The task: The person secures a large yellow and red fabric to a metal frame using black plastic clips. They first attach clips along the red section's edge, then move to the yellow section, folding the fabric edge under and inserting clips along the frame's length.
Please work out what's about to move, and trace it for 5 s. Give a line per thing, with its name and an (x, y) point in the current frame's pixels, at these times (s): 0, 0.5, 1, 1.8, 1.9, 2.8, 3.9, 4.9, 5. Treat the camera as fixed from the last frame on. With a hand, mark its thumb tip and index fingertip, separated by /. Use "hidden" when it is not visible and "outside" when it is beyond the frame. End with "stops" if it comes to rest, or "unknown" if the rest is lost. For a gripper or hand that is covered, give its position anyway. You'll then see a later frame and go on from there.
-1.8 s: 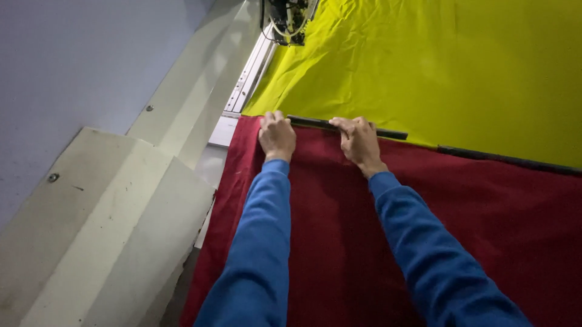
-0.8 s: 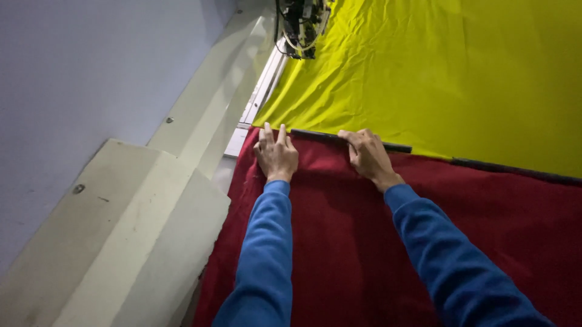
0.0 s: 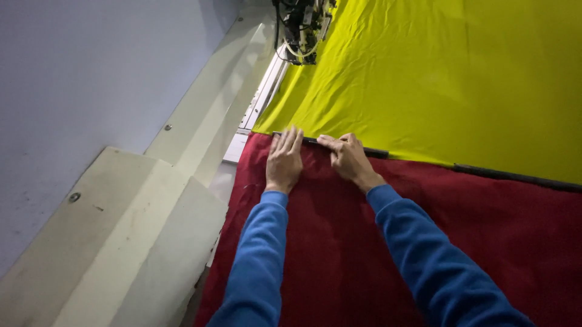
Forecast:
left hand: (295, 146)/(298, 128) (318, 152)/(314, 135) (318, 153)/(312, 135) (316, 155)/(308, 140) (321, 161)/(310, 145) outside unknown
right hand: (334, 152)/(317, 141) (327, 149)/(318, 140) (331, 118)/(337, 117) (327, 167)/(327, 155) (345, 192)/(342, 170) outside unknown

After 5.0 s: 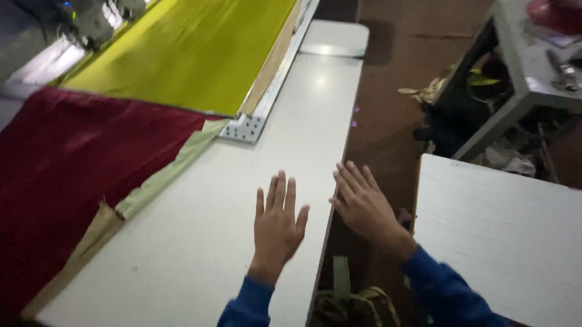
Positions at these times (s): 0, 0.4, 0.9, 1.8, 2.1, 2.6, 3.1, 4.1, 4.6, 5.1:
white plastic clip: hidden hidden hidden hidden hidden hidden (276, 60) (288, 62) (266, 53) (271, 56)
yellow fabric with tan edge: (191, 55) (191, 55) (191, 55) (191, 55) (191, 55) (240, 57) (241, 53) (243, 40) (244, 31) (242, 28)
left hand: (311, 211)/(294, 184) (324, 160)/(308, 142) (331, 88)/(315, 82) (289, 72)/(280, 68) (286, 69)/(280, 66) (278, 62)/(276, 62) (279, 74)/(274, 72) (289, 73)/(282, 73) (269, 65)/(264, 67) (269, 67)/(268, 66)
right hand: (329, 205)/(334, 178) (343, 155)/(346, 134) (335, 95)/(331, 81) (302, 60)/(294, 54) (295, 65)/(286, 60) (282, 60)/(281, 58) (274, 50)/(272, 48) (283, 51)/(279, 54) (286, 55)/(283, 58) (287, 56)/(285, 59)

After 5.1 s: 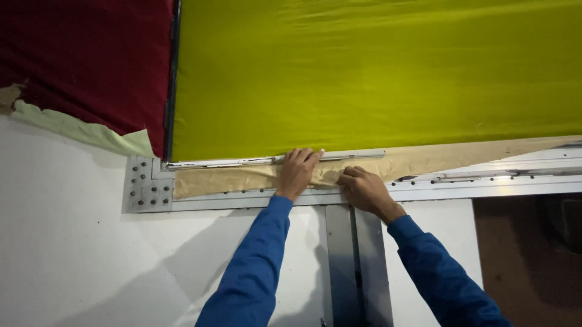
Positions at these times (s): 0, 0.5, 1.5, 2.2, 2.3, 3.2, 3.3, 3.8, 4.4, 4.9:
yellow fabric with tan edge: (368, 74) (369, 72) (371, 78) (366, 84) (364, 80) (375, 67) (375, 67) (375, 67) (414, 63) (417, 67)
left hand: (317, 159)/(321, 154) (315, 162)/(319, 156) (314, 164)/(323, 156) (316, 165)/(325, 157) (316, 167)/(325, 158) (314, 127)/(307, 110) (314, 128)/(307, 111) (360, 163)/(359, 148) (441, 187)/(442, 177) (393, 188)/(391, 181)
right hand: (342, 186)/(336, 183) (335, 146)/(336, 145) (327, 140)/(331, 114) (328, 142)/(332, 115) (328, 142)/(332, 116) (327, 139)/(331, 113) (327, 138)/(331, 112) (353, 150)/(348, 133) (448, 165)/(443, 161) (452, 157)/(447, 154)

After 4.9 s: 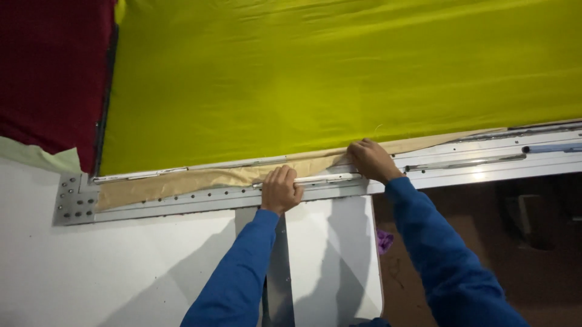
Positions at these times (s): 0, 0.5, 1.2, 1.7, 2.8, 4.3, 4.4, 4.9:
white plastic clip with dark marks: (307, 180) (310, 147) (341, 148) (337, 149) (337, 150) (337, 149) (337, 150) (340, 146)
yellow fabric with tan edge: (327, 74) (331, 70) (338, 71) (328, 70) (319, 76) (316, 79) (315, 79) (318, 56)
left hand: (296, 185)/(294, 179) (296, 157)/(293, 156) (328, 152)/(335, 148) (323, 159)/(333, 151) (325, 157)/(333, 148) (342, 158)/(335, 147) stops
right hand: (351, 155)/(348, 152) (346, 158)/(348, 142) (362, 169)/(363, 164) (348, 150)/(348, 147) (329, 143)/(326, 123) (334, 143)/(327, 122) (334, 143)/(328, 122) (334, 140)/(329, 117)

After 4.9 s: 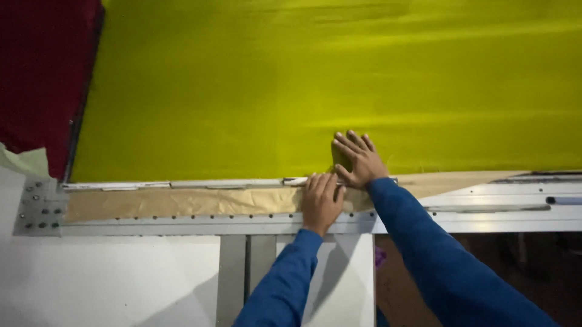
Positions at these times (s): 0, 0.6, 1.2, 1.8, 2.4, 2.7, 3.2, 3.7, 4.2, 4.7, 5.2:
yellow fabric with tan edge: (327, 89) (351, 84) (351, 84) (392, 105) (496, 76) (516, 78) (536, 88) (541, 91) (547, 91) (525, 86) (558, 96)
left hand: (342, 192)/(336, 180) (326, 150)/(318, 132) (328, 153)/(320, 135) (396, 196)/(399, 187) (435, 171)/(426, 175) (442, 177)/(434, 173) (446, 179)/(441, 175) (481, 180)/(470, 171) (471, 161)/(467, 160) (486, 178)/(483, 177) (495, 214)/(494, 208)
right hand: (334, 171)/(331, 145) (334, 173)/(330, 144) (334, 170)/(330, 144) (419, 186)/(417, 183) (448, 189)/(457, 179) (455, 176)/(456, 175) (459, 185)/(462, 174) (496, 164)/(500, 158) (452, 182)/(468, 170) (515, 172)/(525, 165) (530, 188)/(524, 185)

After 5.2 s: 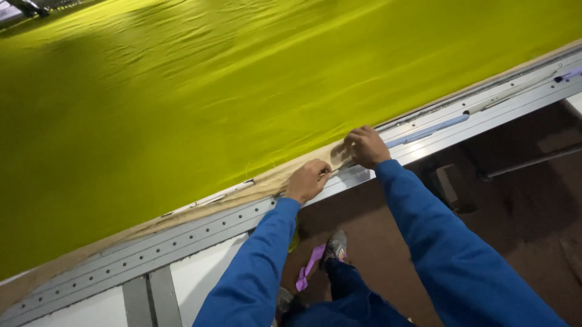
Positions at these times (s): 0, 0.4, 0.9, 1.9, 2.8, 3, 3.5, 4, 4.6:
gray plastic clip: (326, 175) (320, 175) (318, 174) (283, 174) (298, 162) stops
yellow fabric with tan edge: (241, 93) (229, 94) (231, 91) (235, 94) (221, 92) (227, 92) (236, 83) (232, 79) (233, 68)
left hand: (329, 175)/(328, 171) (322, 184)/(316, 174) (312, 179)/(310, 174) (278, 180)/(276, 173) (292, 167)/(296, 162) (293, 167)/(296, 163) (299, 169)/(298, 163) stops
right hand: (353, 145)/(346, 144) (348, 151)/(347, 151) (350, 151)/(342, 149) (351, 164)/(349, 162) (297, 148)/(291, 144) stops

